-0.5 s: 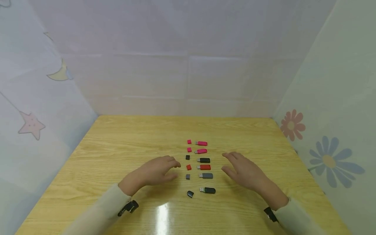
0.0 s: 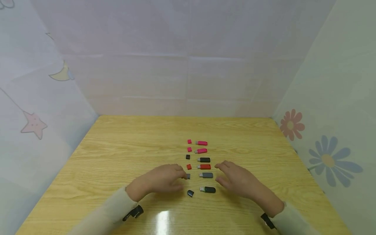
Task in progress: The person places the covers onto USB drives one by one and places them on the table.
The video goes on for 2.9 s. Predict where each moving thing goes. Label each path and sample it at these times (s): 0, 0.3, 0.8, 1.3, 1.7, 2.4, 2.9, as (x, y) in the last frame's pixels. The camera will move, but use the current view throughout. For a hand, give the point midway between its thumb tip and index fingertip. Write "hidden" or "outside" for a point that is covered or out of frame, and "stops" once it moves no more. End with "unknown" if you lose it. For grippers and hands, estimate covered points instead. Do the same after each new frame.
left hand: (188, 184) (190, 187) (192, 192) stops
right hand: (220, 174) (217, 179) (213, 188) (211, 192) (211, 193) (211, 192) (213, 190)

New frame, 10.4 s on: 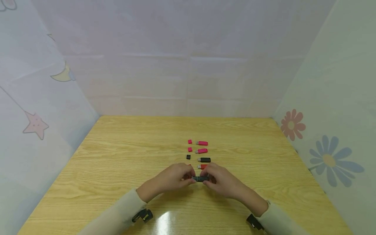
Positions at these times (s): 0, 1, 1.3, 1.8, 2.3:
black rounded USB drive with green stripe: (203, 179) (203, 184) (203, 186) stops
black rounded USB cap: (195, 178) (195, 184) (195, 185) stops
left hand: (199, 181) (199, 187) (199, 189) stops
right hand: (206, 182) (207, 186) (207, 188) (207, 190) (206, 192)

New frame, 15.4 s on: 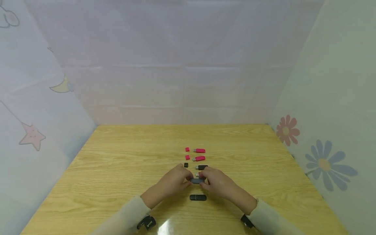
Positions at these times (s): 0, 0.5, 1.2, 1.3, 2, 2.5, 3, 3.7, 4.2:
left hand: (196, 184) (196, 185) (196, 184) (196, 185) (195, 185) (195, 185) (195, 185) (192, 178) (191, 177)
right hand: (204, 185) (204, 186) (204, 186) (204, 187) (204, 188) (204, 187) (204, 187) (209, 180) (209, 178)

